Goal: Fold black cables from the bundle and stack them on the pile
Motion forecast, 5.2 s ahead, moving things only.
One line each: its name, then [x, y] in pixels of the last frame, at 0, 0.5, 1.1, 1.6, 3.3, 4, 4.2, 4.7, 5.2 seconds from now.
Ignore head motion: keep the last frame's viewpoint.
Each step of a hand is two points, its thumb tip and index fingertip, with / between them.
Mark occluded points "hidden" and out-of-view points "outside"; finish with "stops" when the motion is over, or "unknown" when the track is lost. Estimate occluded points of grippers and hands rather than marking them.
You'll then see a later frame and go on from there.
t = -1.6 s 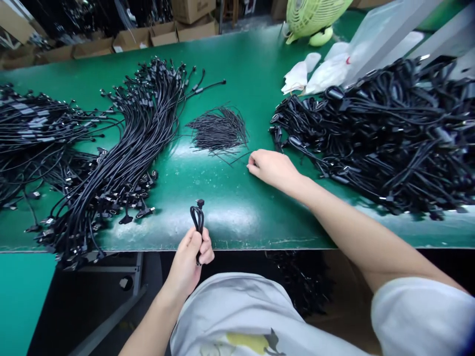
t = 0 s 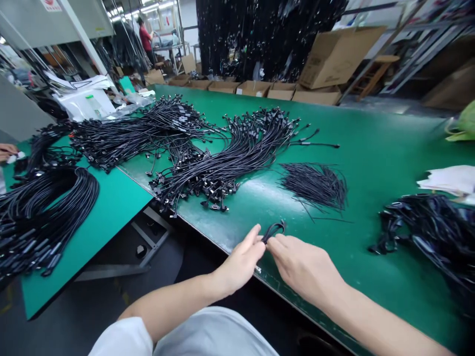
black cable: [269, 237] [288, 250] [270, 250] [267, 266] hidden hidden hidden hidden hidden
black cable: hidden hidden hidden hidden hidden [173, 128] [195, 127] [251, 212] [249, 190]
black twist tie: hidden [286, 256] [278, 257] [281, 268] hidden hidden hidden hidden hidden
left hand: [264, 243]/[263, 227] [264, 266]/[278, 287] [268, 260]/[281, 281] [279, 269]/[274, 245] [175, 170]/[175, 167] unknown
right hand: [274, 249]/[272, 259] [291, 257]/[290, 274] [286, 258]/[283, 272] [275, 261]/[269, 273] [320, 204]/[312, 206] [255, 107]/[254, 113] [279, 153]/[287, 156] [301, 203]/[303, 207] [335, 242]/[320, 228]

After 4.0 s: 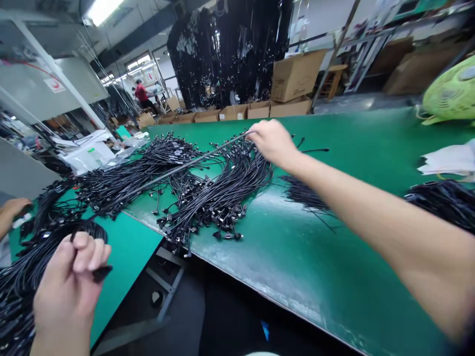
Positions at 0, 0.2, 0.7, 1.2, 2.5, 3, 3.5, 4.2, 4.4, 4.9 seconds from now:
black cable: [174, 170] [196, 168] [271, 243] [262, 220] [300, 273] [323, 296] [337, 321] [302, 265] [272, 256] [275, 253]
right hand: [244, 140]/[244, 143] [278, 174]/[286, 176] [318, 223]/[320, 224] [370, 263]/[348, 248] [327, 260]/[315, 280] [307, 258]/[308, 257] [327, 257]/[319, 269] [319, 255]/[308, 247] [283, 286]/[280, 265] [298, 280]/[294, 279]

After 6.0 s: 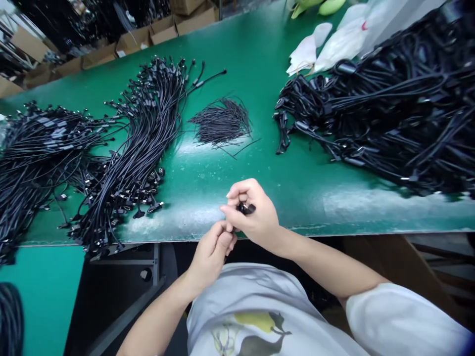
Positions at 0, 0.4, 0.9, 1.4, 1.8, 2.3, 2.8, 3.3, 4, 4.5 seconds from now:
black cable: [239, 214] [193, 206] [214, 203] [194, 203] [189, 226] [202, 208] [206, 221] [210, 213] [205, 197] [212, 224]
black twist tie: [247, 146] [243, 147] [227, 199] [205, 210] [201, 209] [189, 213] hidden hidden hidden hidden
left hand: [229, 230]/[231, 239] [196, 209]/[202, 217] [213, 205]/[218, 199] [195, 204]/[202, 206] [187, 221]/[198, 218] [198, 213]/[207, 205] [205, 223]/[217, 215] [206, 218]/[204, 200] [201, 197]/[212, 189] [190, 208]/[220, 211]
right hand: [218, 209]/[225, 200] [250, 148]/[253, 148] [230, 198]/[234, 197] [216, 193]/[208, 186] [208, 206]/[213, 206] [211, 219]/[214, 222] [208, 234]/[210, 232] [217, 228]/[210, 218] [207, 206]/[211, 209] [206, 218]/[222, 226]

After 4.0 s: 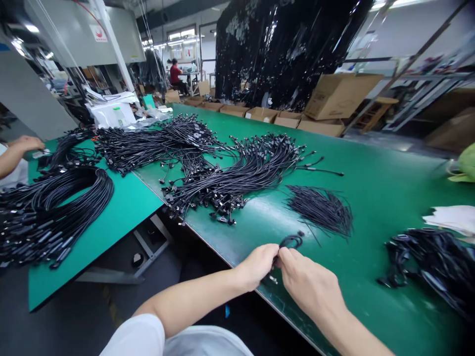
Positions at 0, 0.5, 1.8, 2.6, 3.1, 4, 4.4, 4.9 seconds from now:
black cable: [284, 249] [292, 276] [287, 261] [288, 260] [295, 263] [292, 258] [340, 261] hidden
left hand: [279, 246]/[289, 249] [285, 246]/[300, 273] [285, 273]/[287, 263] [277, 242]/[282, 244] [293, 264]/[292, 259] [298, 260]/[296, 250] [301, 267]/[292, 246] [222, 219]/[225, 215]
right hand: [286, 257]/[283, 264] [296, 267]/[299, 287] [294, 273]/[291, 259] [303, 275]/[300, 257] [279, 267]/[283, 245] [289, 266]/[295, 243] [338, 265]/[341, 265] unknown

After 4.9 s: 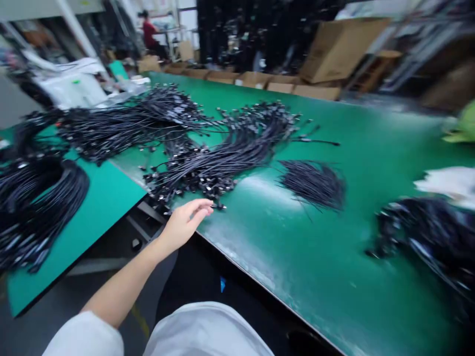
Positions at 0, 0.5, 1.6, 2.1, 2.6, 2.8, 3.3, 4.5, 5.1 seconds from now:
black cable: hidden hidden [265, 231] [232, 194] [241, 188] [268, 227] [267, 231] [268, 262] [263, 263]
left hand: [205, 208]/[210, 203] [165, 158]/[164, 159] [249, 243]/[258, 247] [189, 193]/[205, 191] [200, 193]/[205, 202] [264, 254]/[271, 250] [251, 216]/[261, 234] [268, 269]/[265, 271] [260, 275]/[262, 277]

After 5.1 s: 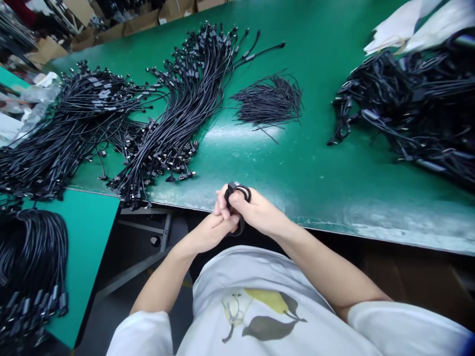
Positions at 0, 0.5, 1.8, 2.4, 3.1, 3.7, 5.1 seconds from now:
black cable: [236, 205] [241, 209] [241, 194] [247, 196] [254, 210] [260, 230] [235, 189]
left hand: [239, 215]/[245, 215] [238, 205]/[252, 219] [241, 195]/[242, 206] [245, 196]/[249, 208] [245, 215]/[256, 223] [250, 232]/[257, 244] [237, 187]/[240, 199]
right hand: [229, 194]/[220, 210] [232, 183]/[241, 208] [234, 184]/[232, 163] [256, 183]/[242, 171] [268, 192]/[266, 203] [285, 225]/[281, 229] [304, 122]/[306, 123]

